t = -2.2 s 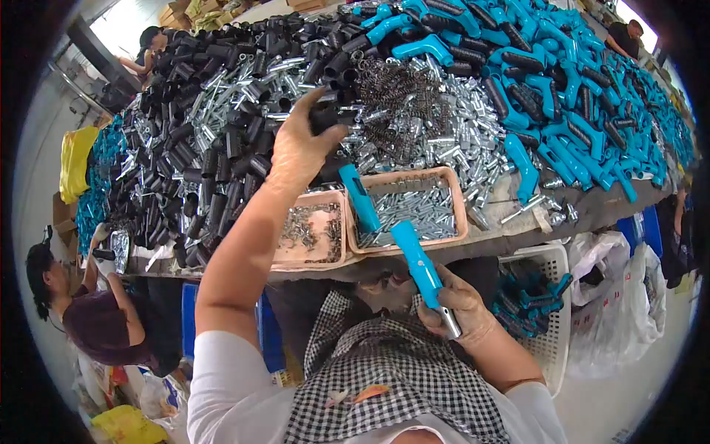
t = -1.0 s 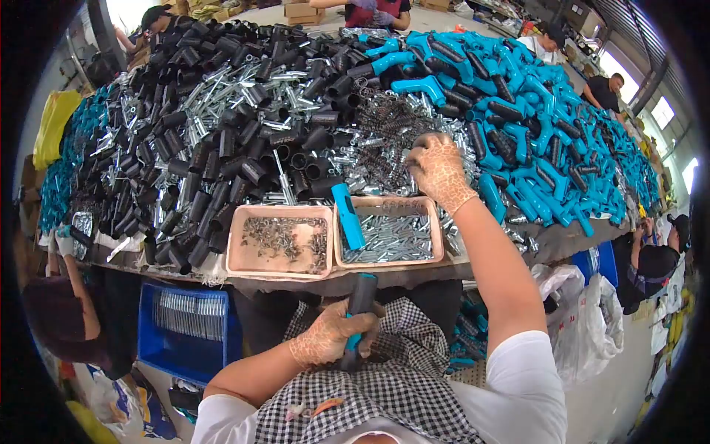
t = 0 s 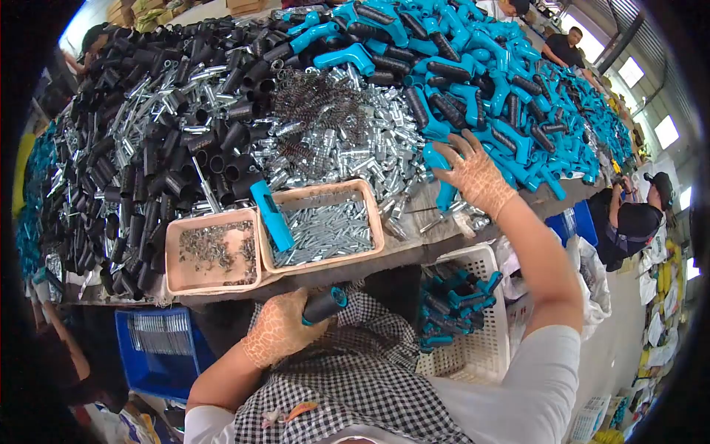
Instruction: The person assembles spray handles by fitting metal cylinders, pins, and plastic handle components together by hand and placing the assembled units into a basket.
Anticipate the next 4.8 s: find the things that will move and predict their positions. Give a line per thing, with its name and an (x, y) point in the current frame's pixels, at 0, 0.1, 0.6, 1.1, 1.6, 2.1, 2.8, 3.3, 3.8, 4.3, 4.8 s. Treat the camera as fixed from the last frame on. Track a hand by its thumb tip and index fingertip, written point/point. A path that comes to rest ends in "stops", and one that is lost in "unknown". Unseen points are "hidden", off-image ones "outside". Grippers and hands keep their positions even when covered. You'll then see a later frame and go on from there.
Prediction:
teal barrel with metal cylinder: (307, 319) (309, 321) (284, 327) (287, 359) (234, 310) hidden hidden hidden (230, 236) (287, 301) (294, 323)
black plastic sleeve: (323, 305) (326, 308) (304, 314) (311, 349) (279, 310) (294, 349) (303, 352) (300, 373) (266, 292) hidden hidden
teal pistol-grip handle: (442, 172) (442, 171) (396, 268) (352, 351) (329, 323) (346, 346) (358, 343) (342, 368) (314, 356) hidden hidden
left hand: (328, 324)/(314, 301) (330, 326)/(317, 304) (298, 332)/(287, 303) (296, 370)/(292, 345) (262, 319)/(255, 292) (286, 356)/(284, 339) (287, 363)/(289, 346) (292, 388)/(292, 371) (236, 249)/(218, 207) (296, 314)/(297, 306) (298, 341)/(297, 325)
right hand: (453, 182)/(436, 170) (455, 177)/(438, 170) (411, 292)/(381, 254) (368, 347)/(341, 344) (339, 327)/(325, 291) (359, 284)/(337, 252) (344, 318)/(314, 290) (364, 379)/(326, 361) (322, 370)/(297, 314) (438, 179)/(429, 168) (428, 176)/(428, 163)

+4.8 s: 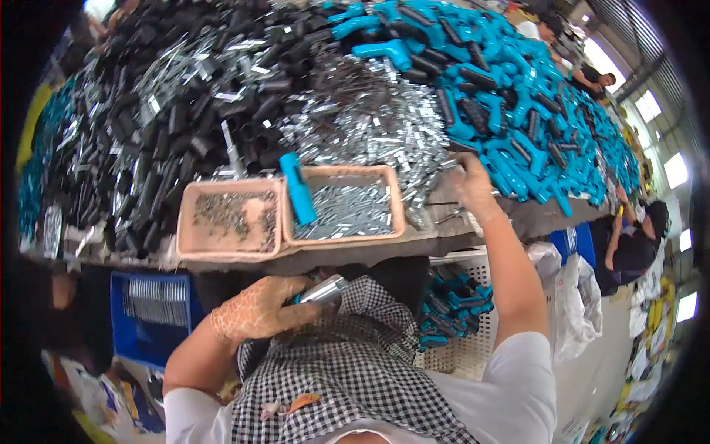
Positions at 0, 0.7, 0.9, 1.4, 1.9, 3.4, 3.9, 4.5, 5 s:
teal barrel with metal cylinder: (311, 295) (311, 316) (307, 314) (288, 352) (312, 326) (277, 287) (273, 276) hidden hidden
black plastic sleeve: hidden hidden (225, 317) (243, 365) (230, 322) hidden hidden hidden hidden
teal pistol-grip handle: hidden (205, 321) (191, 311) (217, 378) (195, 311) (232, 369) (263, 357) hidden hidden
metal nozzle fitting: (453, 168) (352, 309) (342, 312) (338, 331) (347, 327) (308, 247) (286, 225) hidden hidden
left hand: (315, 313)/(312, 298) (309, 330)/(301, 308) (299, 327)/(292, 298) (306, 350)/(310, 363) (297, 334)/(297, 308) (286, 301)/(276, 290) (287, 281)/(270, 276) (335, 363)/(340, 358) (315, 336)/(328, 318)
right hand: (450, 173)/(451, 160) (346, 323)/(332, 305) (336, 326)/(332, 303) (351, 334)/(331, 318) (334, 323)/(341, 333) (354, 265)/(333, 259) (316, 283)/(304, 268) (339, 404)/(289, 371) outside/(299, 437)

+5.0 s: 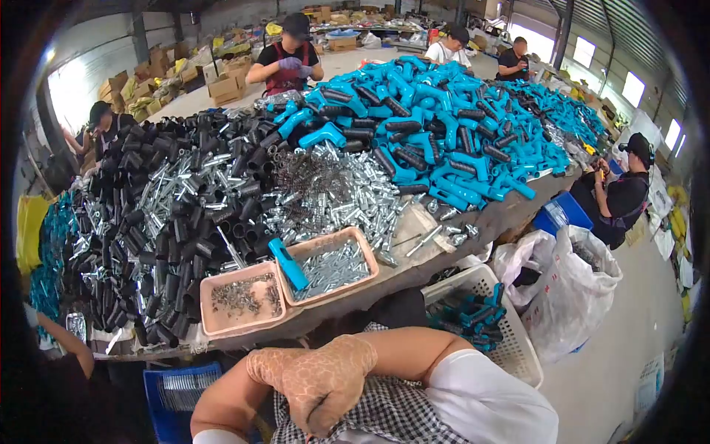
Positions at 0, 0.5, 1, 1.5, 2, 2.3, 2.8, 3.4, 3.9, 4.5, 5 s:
teal barrel with metal cylinder: hidden hidden hidden (283, 385) (285, 409) (281, 399) (267, 400) (267, 409) (298, 402) (281, 347) (302, 347)
black plastic sleeve: hidden hidden hidden (264, 411) (290, 425) (285, 425) (271, 427) (242, 428) (263, 418) (244, 392) (232, 371)
teal pistol-grip handle: hidden hidden (306, 373) hidden hidden hidden hidden outside (240, 435) (253, 409) (206, 376)
metal nozzle fitting: hidden hidden hidden hidden (275, 383) (277, 382) (282, 381) (295, 376) (296, 344) (300, 298) (318, 340)
left hand: (321, 358)/(330, 345) (314, 338)/(305, 321) (282, 321)/(290, 311) (275, 422)/(263, 401) (292, 425)/(290, 425) (295, 419)/(295, 420) (286, 428)/(285, 429) (268, 400)/(287, 415) (310, 387)/(320, 410) (284, 336)/(294, 342) (302, 361)/(285, 346)
right hand: (324, 427)/(314, 423) (289, 326)/(286, 338) (276, 333)/(282, 344) (255, 375)/(243, 370) (291, 362)/(283, 352) (295, 366)/(282, 356) (288, 378)/(266, 363) (301, 372)/(289, 362) (347, 369)/(343, 354) (308, 304)/(302, 288) (313, 346)/(332, 356)

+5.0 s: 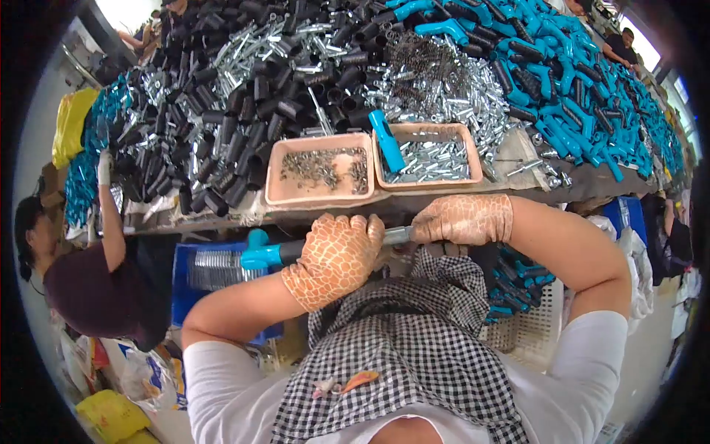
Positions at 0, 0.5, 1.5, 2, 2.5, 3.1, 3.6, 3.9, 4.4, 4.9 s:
teal barrel with metal cylinder: (386, 236) (399, 269) (402, 243) (413, 251) (403, 255) (377, 205) (341, 173) (375, 179) hidden hidden
black plastic sleeve: (292, 251) (311, 270) hidden hidden hidden hidden (353, 237) (348, 241) hidden hidden
teal pistol-grip handle: (257, 253) (276, 266) (330, 262) (329, 276) (287, 267) (323, 283) (376, 282) (351, 271) (369, 300) (323, 241)
metal nozzle fitting: (414, 232) (423, 267) (439, 232) (441, 241) (427, 208) (408, 168) (328, 102) (398, 123) hidden hidden
left hand: (381, 254)/(367, 232) (386, 283)/(380, 262) (407, 252)/(403, 230) (416, 265)/(401, 252) (410, 276)/(386, 260) (398, 221)/(394, 217) (360, 142)/(360, 177) (388, 211)/(391, 204) (410, 236)/(406, 228) (401, 226)/(394, 213)
right hand: (409, 237)/(421, 255) (420, 285)/(429, 281) (458, 200)/(424, 209) (448, 205)/(434, 220) (432, 265)/(438, 245) (427, 208)/(415, 161) (408, 190)/(395, 169) (437, 174)/(397, 137) (397, 247)/(389, 257) (421, 187)/(410, 211)

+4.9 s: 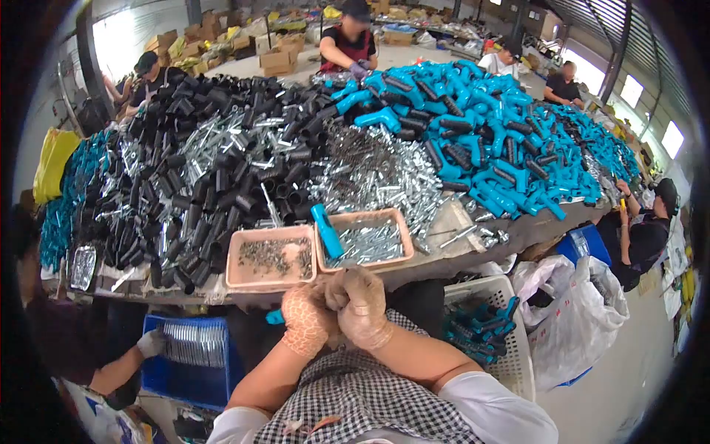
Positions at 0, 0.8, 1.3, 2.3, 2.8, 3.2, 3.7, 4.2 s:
teal barrel with metal cylinder: hidden hidden (395, 330) (382, 294) (364, 303) (355, 320) (356, 335) (340, 335)
teal pistol-grip handle: (275, 317) (319, 338) (349, 349) hidden hidden hidden (240, 329) hidden
metal nozzle fitting: hidden hidden (428, 323) (501, 224) hidden hidden hidden hidden
metal nozzle fitting: hidden hidden hidden hidden (460, 177) (379, 309) (383, 333) (368, 327)
left hand: (340, 303)/(334, 293) (354, 349)/(364, 332) (402, 349)/(391, 339) (403, 303)/(386, 299) (373, 311)/(369, 296) (365, 328)/(361, 316) (339, 340)/(339, 320) (342, 350)/(340, 333)
right hand: (343, 271)/(338, 290) (377, 418)/(361, 395) (442, 332)/(438, 322) (504, 224)/(502, 217) (452, 187)/(455, 178) (394, 314)/(377, 308) (365, 318)/(364, 327) (373, 334)/(367, 319)

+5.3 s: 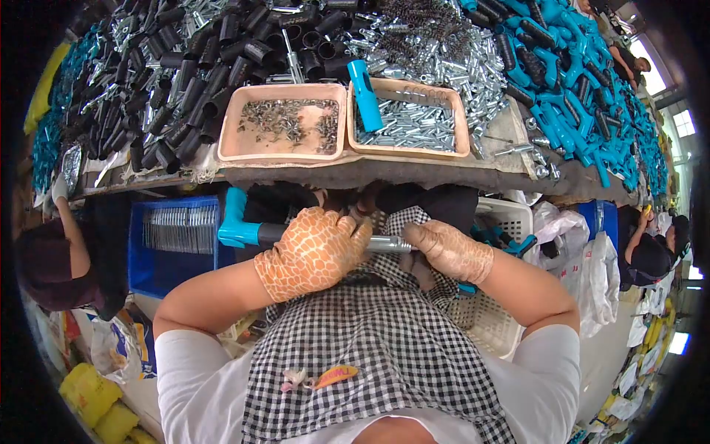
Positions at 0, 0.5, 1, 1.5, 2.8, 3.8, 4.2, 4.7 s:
teal barrel with metal cylinder: (373, 243) (371, 245) (372, 255) (339, 272) (347, 238) (254, 214) (353, 205) hidden
black plastic sleeve: (272, 234) (272, 241) (277, 243) (284, 280) hidden (318, 230) (368, 208) hidden
teal pistol-grip handle: (233, 225) (241, 236) (239, 234) (248, 297) hidden (372, 240) (390, 219) (388, 219)
metal nozzle fitting: (405, 244) (403, 245) (396, 258) (390, 258) (380, 235) (184, 194) hidden hidden
left hand: (354, 260)/(364, 223) (359, 265)/(362, 233) (360, 269)/(363, 246) (363, 269)/(352, 273) (354, 256)/(349, 244) (229, 182)/(252, 182) (377, 214)/(384, 212) (375, 231)/(379, 223)
right hand: (403, 251)/(401, 252) (402, 265)/(408, 248) (392, 266)/(404, 259) (393, 269)/(391, 245) (379, 252)/(381, 227) (385, 264)/(359, 206) (381, 214)/(376, 218) (382, 212)/(375, 221)

